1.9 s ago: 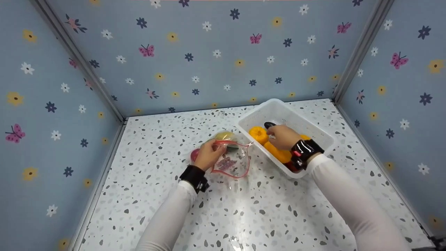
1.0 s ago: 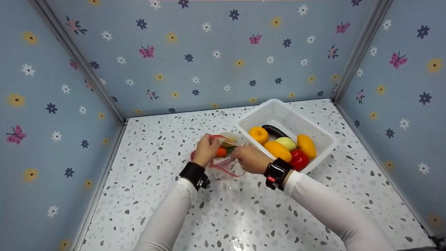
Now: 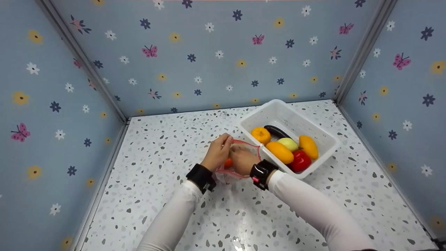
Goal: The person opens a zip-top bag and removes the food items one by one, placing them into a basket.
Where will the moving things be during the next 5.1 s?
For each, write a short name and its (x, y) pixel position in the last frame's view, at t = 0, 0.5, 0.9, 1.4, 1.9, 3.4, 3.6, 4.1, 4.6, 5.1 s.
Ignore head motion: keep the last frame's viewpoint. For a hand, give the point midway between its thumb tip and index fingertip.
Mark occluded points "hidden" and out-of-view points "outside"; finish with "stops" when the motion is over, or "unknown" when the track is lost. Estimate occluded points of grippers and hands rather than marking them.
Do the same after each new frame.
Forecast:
yellow-green round fruit: hidden hidden hidden hidden hidden (259, 134) (271, 129) (292, 133) (297, 137) (299, 139)
left hand: (228, 137) (226, 136) (223, 137) (220, 141) (221, 142) stops
right hand: (222, 153) (226, 155) (229, 156) (229, 163) (225, 163) (250, 131) (261, 126) (283, 129) (290, 133) (284, 131)

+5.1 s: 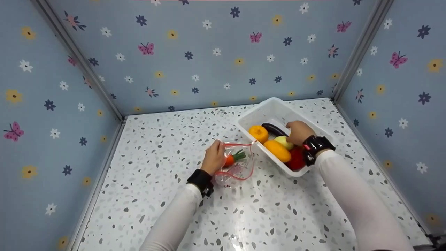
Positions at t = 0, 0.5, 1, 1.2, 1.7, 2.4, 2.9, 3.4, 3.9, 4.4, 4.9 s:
orange carrot with green top: (229, 161) (229, 161) (229, 161) (229, 161) (226, 162) (227, 164) (228, 166) (227, 166) (227, 164) (234, 156) (249, 143)
right hand: (282, 129) (244, 138) (231, 158) (225, 164) (222, 163) (223, 162) (225, 164) (224, 165) (226, 163) (237, 155) (253, 143)

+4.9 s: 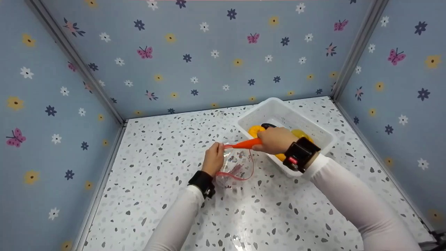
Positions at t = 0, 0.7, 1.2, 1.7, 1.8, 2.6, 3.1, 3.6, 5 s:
orange carrot with green top: (249, 144) (265, 121) (270, 127) stops
left hand: (218, 145) (218, 146) (216, 146) (216, 145) (216, 143) (220, 134) (226, 136) (226, 136) (218, 141)
right hand: (252, 143) (269, 121) (270, 128) (271, 133) (272, 134) (237, 141) (228, 160) unknown

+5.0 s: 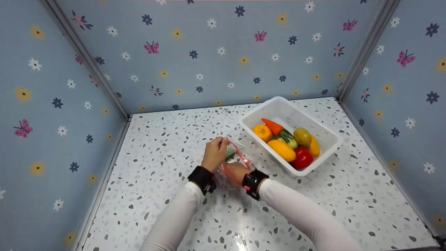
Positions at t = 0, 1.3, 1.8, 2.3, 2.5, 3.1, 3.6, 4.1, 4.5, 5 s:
dark red round fruit: hidden (232, 162) (231, 164) (232, 163) (234, 160) (256, 136) (293, 122) (313, 124) (318, 128) hidden
left hand: (223, 138) (218, 146) (218, 147) (220, 146) (219, 145) (222, 144) (223, 147) (219, 145) (216, 142) (220, 143)
right hand: (218, 174) (222, 160) (222, 164) (222, 162) (224, 159) (245, 132) (282, 118) (304, 121) (308, 129) (307, 139)

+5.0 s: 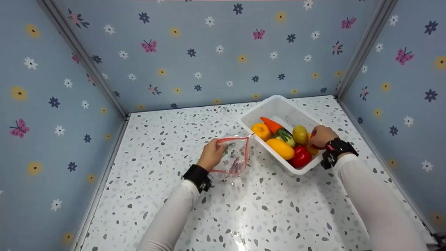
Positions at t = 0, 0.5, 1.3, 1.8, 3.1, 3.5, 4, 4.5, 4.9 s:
green chili pepper: (231, 152) (231, 152) (231, 152) (231, 152) hidden hidden (232, 168) stops
left hand: (219, 142) (215, 144) (222, 140) (226, 142) (229, 145) (228, 146) stops
right hand: (305, 137) (304, 140) (256, 134) (237, 153) (227, 159) (226, 162) (223, 159) (225, 165) (224, 168)

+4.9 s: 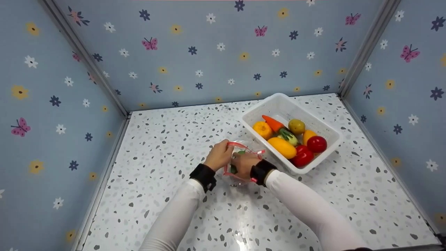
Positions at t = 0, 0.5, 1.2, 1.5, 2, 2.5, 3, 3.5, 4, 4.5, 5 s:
clear zip-top bag with red seal: (240, 160) (239, 160) (237, 158) (237, 160) (238, 158) (235, 158) (233, 158) (228, 157) (221, 155) (214, 154) (214, 156)
green chili pepper: (234, 169) (235, 164) (242, 158) (245, 150) (262, 127) (277, 117) (294, 118) (298, 124) (294, 124) (287, 126) (288, 125)
left hand: (226, 145) (226, 143) (223, 142) (224, 142) (223, 142) (222, 142) (218, 143) (215, 142) (211, 136) (205, 135) (203, 138)
right hand: (225, 167) (229, 164) (232, 159) (236, 150) (250, 128) (264, 117) (287, 119) (293, 129) (291, 129) (283, 133) (263, 142)

